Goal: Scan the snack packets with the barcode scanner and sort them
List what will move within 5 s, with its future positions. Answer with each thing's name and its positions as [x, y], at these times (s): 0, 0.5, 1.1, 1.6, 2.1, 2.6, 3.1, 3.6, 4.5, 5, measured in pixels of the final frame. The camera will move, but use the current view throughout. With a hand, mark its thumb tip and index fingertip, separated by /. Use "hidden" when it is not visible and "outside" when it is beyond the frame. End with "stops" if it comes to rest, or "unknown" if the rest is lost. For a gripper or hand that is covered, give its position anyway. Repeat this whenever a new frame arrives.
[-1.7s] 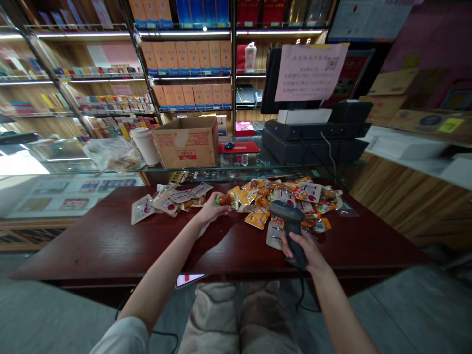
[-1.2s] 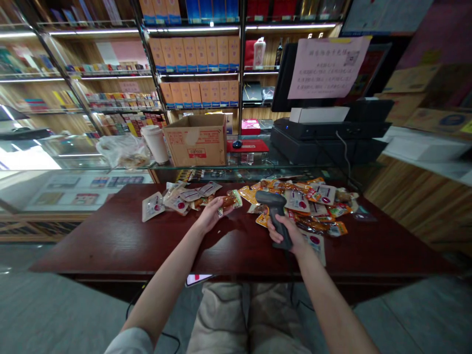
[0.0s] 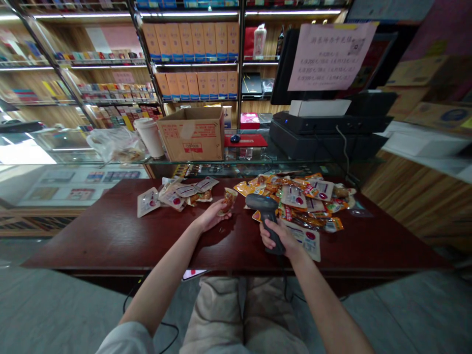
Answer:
dark grey barcode scanner: [268, 215] [268, 216] [273, 213] [286, 208] [296, 199] [292, 196] [274, 196] [267, 203] [293, 198] [296, 199]
green-edged brown meat snack packet: [229, 201] [229, 201] [202, 194] [200, 196] stops
small yellow-orange snack packet: [244, 189] [244, 189] [244, 189] [244, 189] [244, 189] [246, 188] [231, 181] [229, 187] [202, 191] [203, 195]
left hand: [229, 205]/[231, 202] [230, 206]/[232, 204] [204, 195]/[201, 185] [214, 201]/[217, 195] [244, 192]/[237, 185] [248, 196]/[238, 185] [231, 185]/[223, 182] [227, 190]/[224, 185] [226, 197]/[225, 192] [254, 208]/[250, 201]
right hand: [265, 221]/[266, 227] [264, 221]/[266, 228] [270, 218]/[272, 226] [283, 212]/[283, 216] [290, 199]/[290, 205] [289, 199]/[284, 200] [272, 199]/[267, 201] [264, 205]/[260, 207] [290, 200]/[286, 201] [293, 200]/[288, 201]

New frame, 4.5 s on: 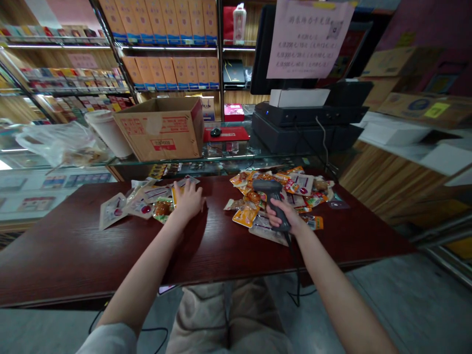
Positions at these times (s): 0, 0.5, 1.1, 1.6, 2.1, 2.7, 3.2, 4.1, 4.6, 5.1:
dark grey barcode scanner: [273, 198] [276, 199] [246, 191] [243, 194] [268, 192] [285, 193] [287, 194] [245, 200] [256, 196] [282, 190]
clear brown snack packet: [234, 205] [235, 199] [200, 179] [206, 186] [195, 190] [201, 195] [206, 200] stops
reddish-brown meat snack packet: hidden hidden hidden hidden [240, 180] [240, 180] [239, 178] [201, 180] [190, 181] hidden
left hand: [204, 199]/[204, 193] [235, 209]/[231, 201] [203, 189]/[194, 185] [205, 197]/[199, 190] [190, 196]/[187, 181] [233, 184]/[227, 181] [241, 187]/[235, 181] [201, 182]/[198, 177] [191, 185]/[192, 176] [200, 190]/[200, 187]
right hand: [269, 200]/[266, 201] [272, 200]/[268, 201] [243, 194]/[236, 192] [240, 197]/[236, 199] [264, 194]/[263, 197] [281, 195]/[281, 199] [282, 195]/[283, 200] [243, 203]/[238, 205] [254, 198]/[247, 200] [277, 192]/[280, 198]

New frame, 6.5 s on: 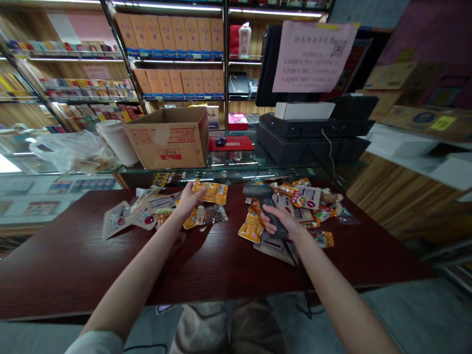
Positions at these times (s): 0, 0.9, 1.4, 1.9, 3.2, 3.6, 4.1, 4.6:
dark grey barcode scanner: [265, 203] [268, 202] [298, 208] [309, 210] [253, 207] [261, 204] [302, 196] [316, 199]
long orange snack packet: [210, 192] [193, 202] [172, 204] stops
green-edged brown meat snack packet: hidden hidden [260, 192] [259, 192] [207, 194] [205, 194] [196, 195] [198, 192]
left hand: [208, 187]/[201, 186] [185, 196]/[182, 182] [207, 206]/[206, 204] [260, 200]/[251, 192] [208, 199]/[198, 192] [206, 198]/[199, 187] [193, 201]/[192, 194] [264, 198]/[265, 186]
right hand: [262, 207]/[257, 207] [265, 205]/[262, 206] [292, 211]/[294, 214] [304, 210]/[299, 210] [250, 209]/[245, 211] [259, 205]/[253, 207] [297, 198]/[295, 202] [312, 201]/[307, 204]

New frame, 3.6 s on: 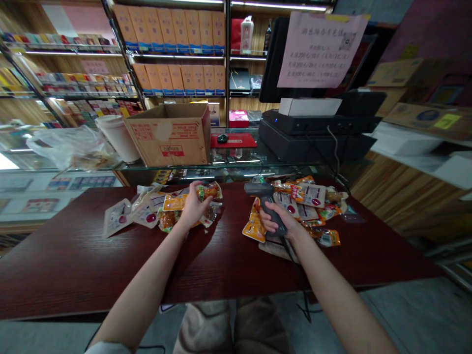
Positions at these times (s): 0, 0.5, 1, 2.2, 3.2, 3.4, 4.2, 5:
dark grey barcode scanner: [266, 202] [309, 194] [323, 197] [250, 205] [248, 211] [245, 214] [254, 206] [343, 187]
red and orange drumstick packet: hidden [269, 189] [277, 187] [201, 188] [203, 195] [201, 196] [206, 190] [205, 207]
left hand: [209, 196]/[202, 184] [196, 198]/[195, 192] [268, 196]/[269, 184] [204, 194]/[205, 189] [197, 190]/[212, 186] [198, 188]/[208, 184] [211, 203]/[204, 189] [285, 239]/[282, 205]
right hand: [265, 203]/[258, 205] [304, 196]/[301, 200] [319, 199]/[313, 202] [248, 207]/[241, 208] [250, 215]/[240, 217] [246, 220]/[239, 223] [252, 208]/[243, 208] [338, 189]/[329, 189]

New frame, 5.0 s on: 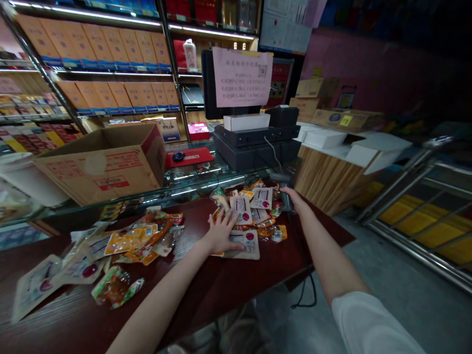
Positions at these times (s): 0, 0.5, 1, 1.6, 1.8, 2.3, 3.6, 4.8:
dark grey barcode scanner: [284, 187] [271, 204] [273, 200] [221, 224] [214, 230] [217, 230] [225, 214] [217, 221]
grey snack pouch with red dot: [240, 209] [240, 209] [224, 219] [177, 214] [174, 218] [168, 229] hidden hidden
dark brown meat snack packet: hidden hidden hidden hidden hidden hidden [182, 212] [160, 223]
left hand: [244, 247]/[239, 214] [206, 233]/[216, 214] [230, 220]/[218, 206] [177, 205]/[173, 208] [174, 210]/[170, 213] [163, 218]/[155, 209] [180, 209]/[187, 208] [167, 220]/[169, 212]
right hand: [280, 189]/[275, 190] [267, 203]/[264, 197] [267, 202]/[265, 200] [215, 227]/[217, 227] [207, 233]/[212, 235] [210, 234]/[212, 235] [216, 213]/[220, 215] [211, 225]/[209, 224]

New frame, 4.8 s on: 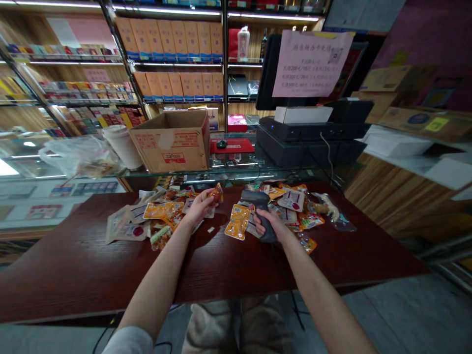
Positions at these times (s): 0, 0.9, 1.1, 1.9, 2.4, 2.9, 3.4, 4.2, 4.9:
dark grey barcode scanner: [261, 208] [265, 208] [269, 204] [269, 206] [261, 209] [272, 204] [277, 202] [263, 209] [265, 208]
dark brown meat snack packet: [214, 197] [193, 193] [190, 193] [191, 201] [191, 201] [191, 201] [191, 201] hidden hidden
orange snack packet: [237, 221] [237, 221] [237, 221] [224, 199] [229, 197] [213, 201] [219, 205] stops
large grey snack pouch with red dot: [253, 224] [253, 224] [253, 224] [253, 224] [253, 224] [253, 224] [253, 224] [219, 194] [213, 200]
left hand: [215, 197]/[215, 191] [202, 200]/[206, 192] [207, 203]/[203, 196] [225, 205]/[219, 200] [228, 207]/[224, 198] [219, 210]/[220, 203] [235, 214]/[231, 207] [218, 198]/[215, 193] [210, 201]/[211, 186]
right hand: [256, 210]/[251, 209] [260, 208]/[260, 210] [264, 205]/[265, 208] [264, 205]/[262, 207] [255, 211]/[253, 214] [266, 204]/[267, 208] [269, 202]/[273, 207] [257, 211]/[253, 210] [258, 209]/[256, 210]

